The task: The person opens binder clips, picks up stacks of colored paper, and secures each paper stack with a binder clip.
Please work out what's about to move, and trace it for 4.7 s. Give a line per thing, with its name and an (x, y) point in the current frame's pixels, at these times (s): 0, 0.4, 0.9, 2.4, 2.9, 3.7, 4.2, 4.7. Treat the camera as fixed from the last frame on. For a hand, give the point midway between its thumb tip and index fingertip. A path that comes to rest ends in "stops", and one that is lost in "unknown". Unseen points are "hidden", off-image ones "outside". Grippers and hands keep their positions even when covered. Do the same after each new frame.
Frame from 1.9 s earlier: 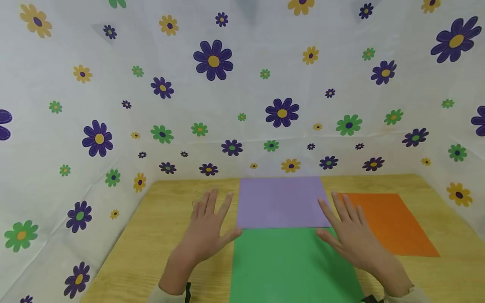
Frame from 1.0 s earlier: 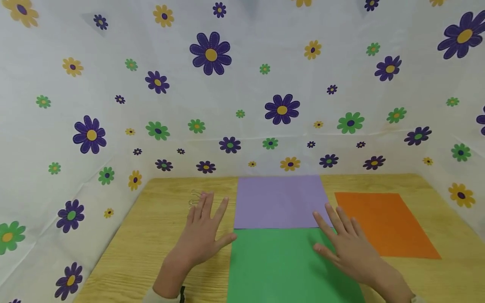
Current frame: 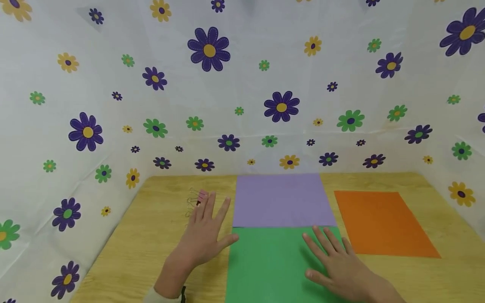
right hand: (294, 245) (290, 258) (293, 267) stops

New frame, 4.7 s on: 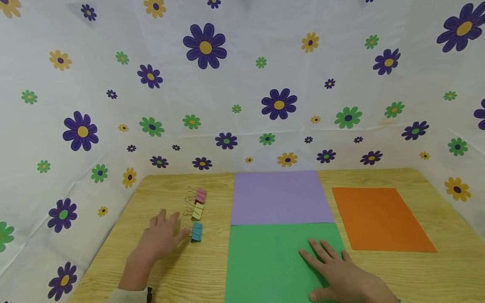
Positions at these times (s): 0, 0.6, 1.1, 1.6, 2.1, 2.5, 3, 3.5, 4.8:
blue binder clip: (196, 232) (196, 232) (196, 232) (197, 232) (197, 233) (196, 232) (195, 232) (193, 234) (196, 243)
left hand: (181, 216) (182, 219) (185, 221) (187, 226) (185, 227) (185, 227) (184, 225) (184, 225) (186, 232)

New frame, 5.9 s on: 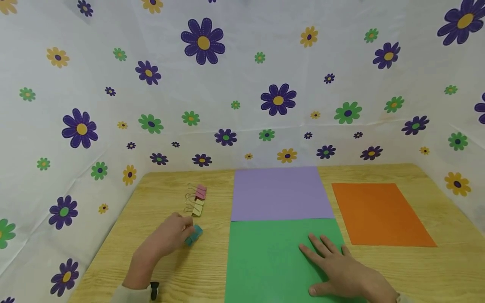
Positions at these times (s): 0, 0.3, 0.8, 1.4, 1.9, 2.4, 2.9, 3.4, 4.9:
blue binder clip: (194, 235) (192, 236) (196, 223) (195, 210) (195, 211) (188, 209) (189, 207) (189, 207) (187, 204)
left hand: (190, 226) (191, 221) (183, 215) (185, 210) (182, 211) (172, 207) (181, 206) stops

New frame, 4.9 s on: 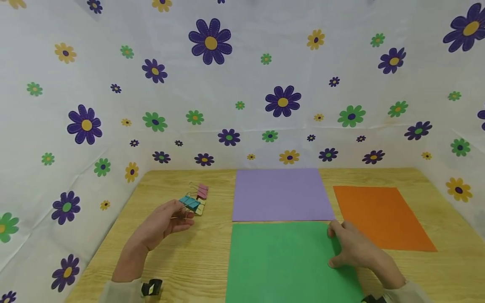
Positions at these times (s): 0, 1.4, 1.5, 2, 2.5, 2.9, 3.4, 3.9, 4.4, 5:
blue binder clip: (189, 203) (189, 203) (189, 203) (188, 202) (187, 199) (189, 199) (190, 190) (193, 193) (198, 192) (201, 191)
green paper stack: (290, 264) (294, 264) (295, 263) (294, 262) (292, 258) (293, 250) (293, 221) (305, 210) (309, 205) (308, 205)
left hand: (180, 204) (179, 204) (179, 204) (178, 204) (178, 202) (179, 203) (180, 195) (182, 197) (185, 195) (187, 193)
right hand: (315, 245) (321, 240) (321, 235) (322, 236) (320, 229) (322, 222) (326, 203) (336, 190) (341, 190) (340, 190)

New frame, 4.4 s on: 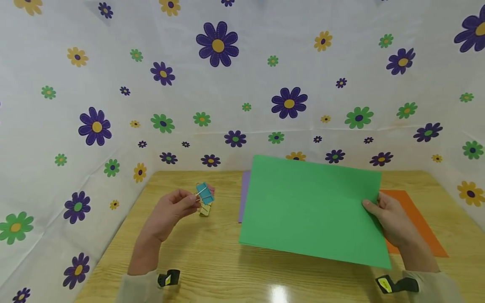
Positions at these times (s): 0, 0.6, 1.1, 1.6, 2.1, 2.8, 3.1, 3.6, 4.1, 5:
blue binder clip: (205, 193) (207, 192) (210, 193) (214, 198) (215, 198) (214, 197) (217, 199) (220, 202) stops
left hand: (191, 196) (193, 194) (197, 195) (199, 199) (200, 200) (202, 195) (203, 196) (206, 199) (205, 202) (206, 202)

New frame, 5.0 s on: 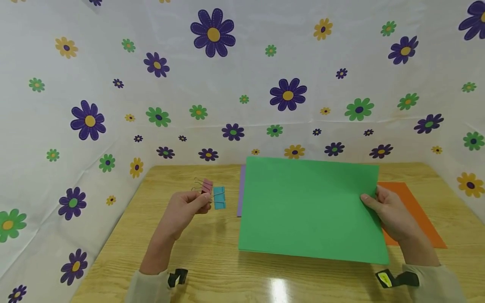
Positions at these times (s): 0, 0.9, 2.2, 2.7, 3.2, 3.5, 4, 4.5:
blue binder clip: (219, 198) (221, 199) (230, 203) (232, 204) stops
left hand: (204, 198) (205, 199) (213, 202) (215, 203) stops

